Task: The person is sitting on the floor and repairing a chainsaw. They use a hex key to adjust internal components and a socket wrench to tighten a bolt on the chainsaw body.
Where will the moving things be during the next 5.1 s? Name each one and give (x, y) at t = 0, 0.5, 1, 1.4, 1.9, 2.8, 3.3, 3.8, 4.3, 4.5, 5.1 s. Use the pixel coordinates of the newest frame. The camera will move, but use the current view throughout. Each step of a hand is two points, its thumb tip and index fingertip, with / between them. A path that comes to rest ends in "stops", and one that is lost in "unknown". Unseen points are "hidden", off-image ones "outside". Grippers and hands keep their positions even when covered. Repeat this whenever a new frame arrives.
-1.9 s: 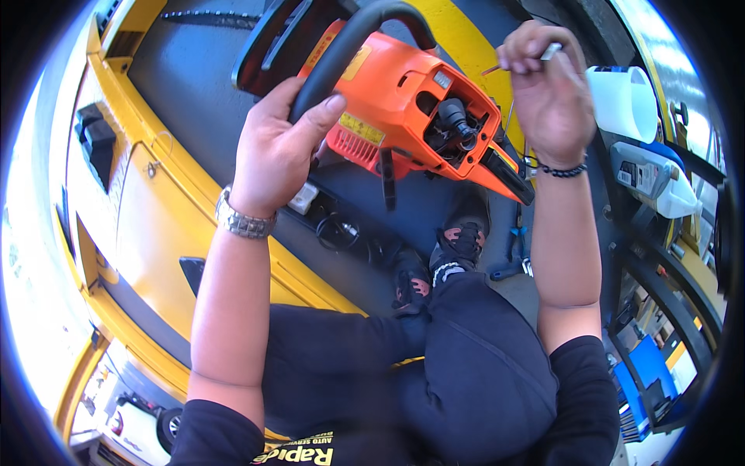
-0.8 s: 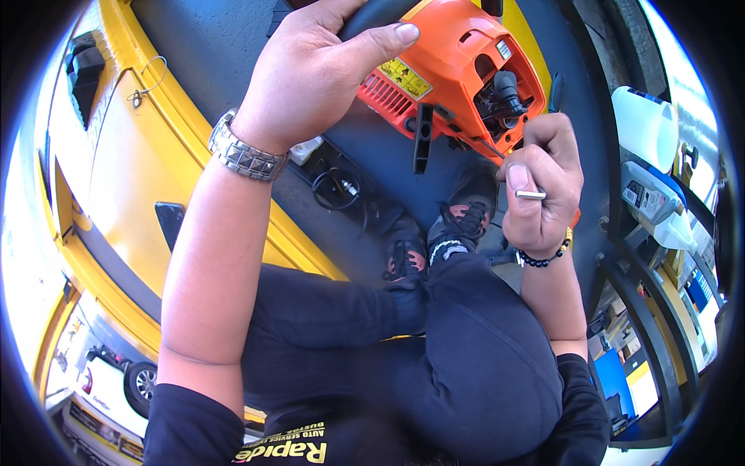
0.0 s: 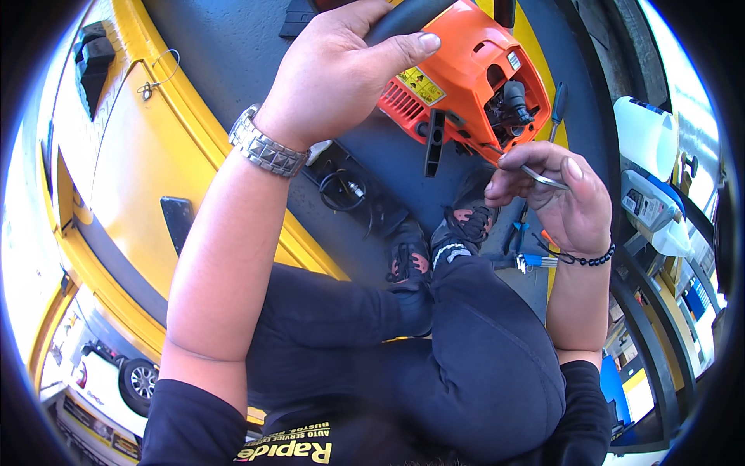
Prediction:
silver L-shaped hex key: (526, 170) (526, 156) (531, 156) (523, 171) (530, 156) (528, 148) (512, 187) (532, 143) (527, 169) (523, 162) (511, 172)
right hand: (579, 158)/(502, 160) (521, 159)/(535, 169) (575, 161)/(516, 129) (571, 191)/(497, 158) (578, 134)/(526, 147) (536, 131)/(555, 156) (560, 217)/(504, 182) (522, 182)/(557, 148) (572, 164)/(517, 156) (532, 175)/(540, 158) (505, 165)/(549, 160)

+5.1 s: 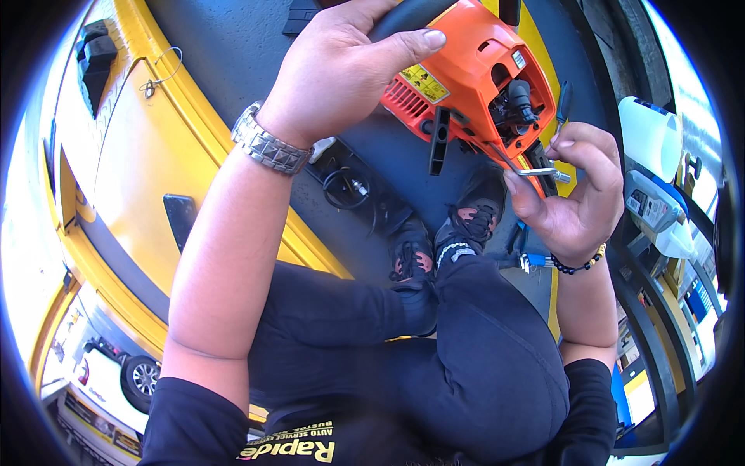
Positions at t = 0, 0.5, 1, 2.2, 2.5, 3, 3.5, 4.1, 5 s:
silver L-shaped hex key: (518, 171) (535, 163) (530, 155) (532, 164) (540, 163) (540, 174) (543, 151) (546, 169) (537, 169)
right hand: (512, 164)/(556, 160) (531, 177)/(560, 197) (549, 160)/(560, 170) (530, 191)/(551, 173) (577, 135)/(559, 101) (566, 190)/(569, 147) (549, 164)/(570, 125) (532, 175)/(571, 192) (576, 217)/(539, 154)

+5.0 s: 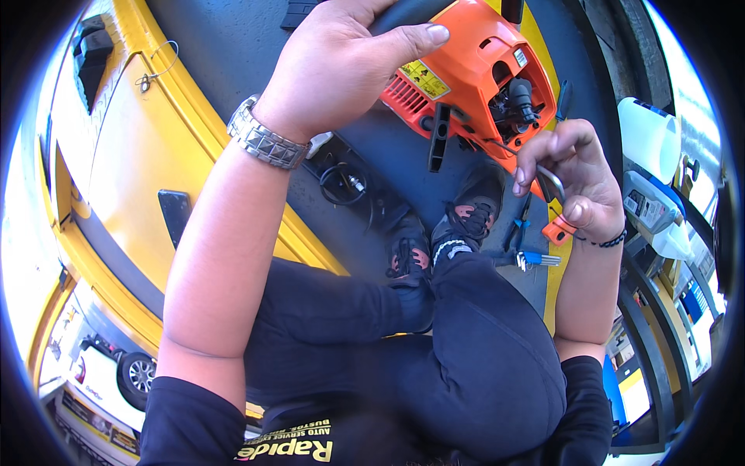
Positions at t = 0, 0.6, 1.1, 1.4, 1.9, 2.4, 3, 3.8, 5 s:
orange chainsaw: (464, 56) (465, 59) (455, 50) (444, 45) (435, 44) (436, 48) (432, 51) (383, 43) (425, 79)
silver L-shaped hex key: (538, 168) (544, 186) (522, 169) (530, 164) (538, 156) (487, 2) outside (391, 3) (246, 30)
left hand: (447, 31)/(433, 31) (434, 28)/(421, 22) (410, 16)/(409, 21) (342, 44)/(344, 45) (370, 48)/(373, 34) (374, 46)/(376, 34) (349, 36)/(349, 34) outside outside
right hand: (576, 217)/(539, 153) (563, 231)/(526, 196) (529, 225)/(506, 170) (536, 225)/(501, 154) (551, 191)/(555, 143) outside outside (404, 5)/outside (376, 25)/(374, 6)

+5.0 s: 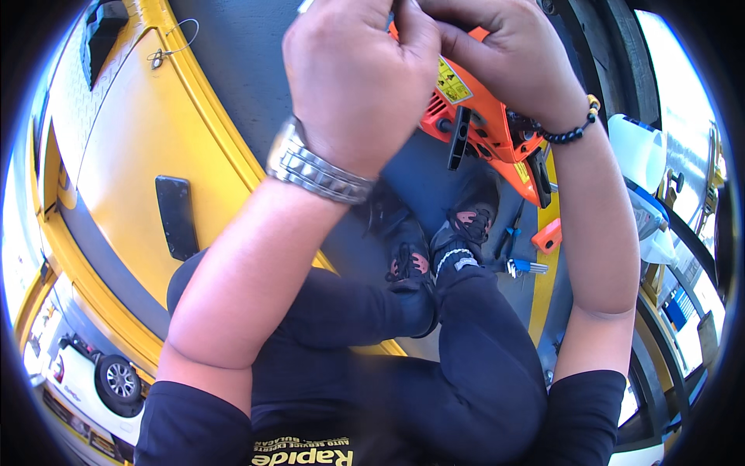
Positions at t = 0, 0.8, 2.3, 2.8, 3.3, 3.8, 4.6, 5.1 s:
orange chainsaw: (466, 84) (486, 72) (465, 51) (467, 55) (465, 53) (466, 54) (467, 56) (473, 57)
silver L-shaped hex key: (310, 5) (374, 2) (379, 11) (355, 7) outside (378, 15) (394, 14) outside
left hand: outside outside (367, 13)/outside outside outside (375, 8)/outside outside/(398, 4) (377, 9)/outside
right hand: (431, 28)/(427, 11) (455, 1)/outside outside outside outside outside outside outside

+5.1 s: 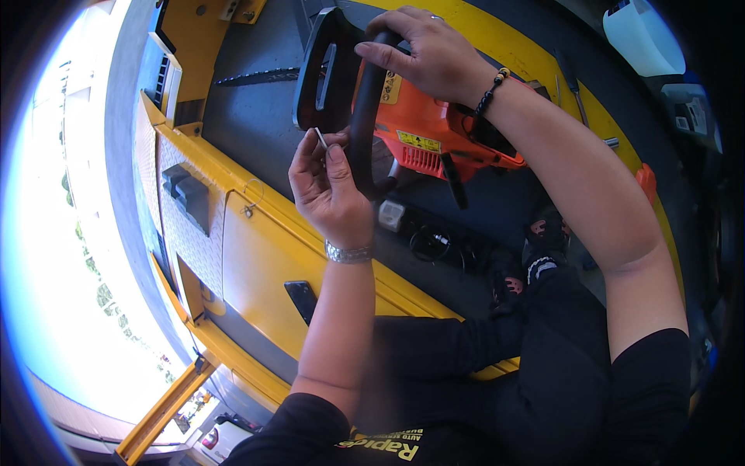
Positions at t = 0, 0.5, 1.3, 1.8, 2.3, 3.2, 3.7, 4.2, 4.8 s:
orange chainsaw: (416, 115) (415, 115) (415, 116) (413, 115) (415, 116) (415, 115) (415, 115) (407, 123) (414, 96)
silver L-shaped hex key: (322, 141) (326, 139) (318, 150) (334, 135) (339, 129) (348, 140) (344, 149) (353, 130) (352, 136)
left hand: (326, 150)/(322, 138) (324, 148)/(319, 143) (325, 147)/(310, 135) (340, 140)/(332, 128) (325, 141)/(330, 125) (357, 139)/(354, 126) (350, 140)/(336, 154) (368, 146)/(342, 133) (383, 153)/(353, 134)
right hand: (367, 49)/(381, 30) (367, 51)/(380, 31) (366, 49)/(382, 29) (367, 47)/(381, 29) (368, 50)/(380, 26) (368, 48)/(381, 28) (368, 48)/(381, 29) (358, 86)/(359, 42) (384, 160)/(379, 151)

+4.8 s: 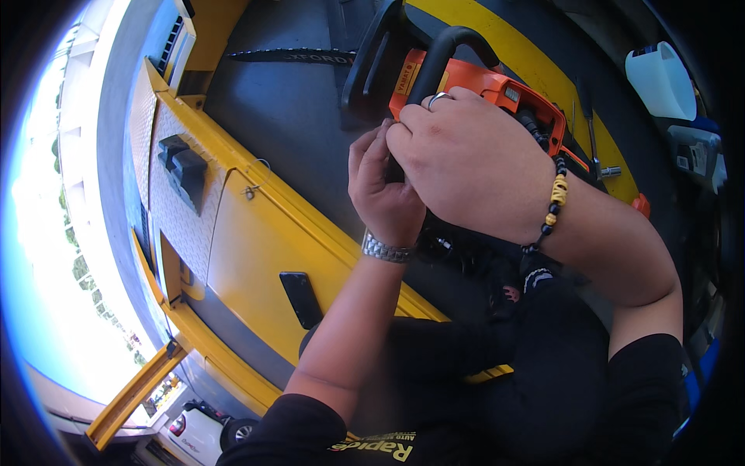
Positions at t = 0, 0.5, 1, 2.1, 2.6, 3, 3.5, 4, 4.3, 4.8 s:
orange chainsaw: (460, 99) (457, 120) (458, 104) (460, 99) (466, 121) (451, 119) (454, 121) (456, 122) (447, 117) (440, 118)
silver L-shaped hex key: (393, 126) (395, 152) (380, 133) (396, 127) (412, 118) (426, 137) (403, 137) (390, 128) (398, 132) (425, 146)
left hand: (419, 149)/(392, 125) (421, 156)/(394, 138) (433, 157)/(403, 133) (434, 153)/(412, 130) (439, 156)/(416, 127) (438, 151)/(415, 119) (441, 153)/(407, 119) (438, 154)/(404, 117) (426, 152)/(389, 126) (435, 155)/(396, 127)
right hand: (427, 156)/(422, 147) (408, 140)/(402, 129) (399, 129)/(394, 116) (419, 143)/(419, 132) (439, 117)/(404, 123) (438, 129)/(412, 121) (410, 135)/(401, 122) (399, 123)/(400, 113) (402, 125)/(388, 122) (470, 152)/(424, 127)

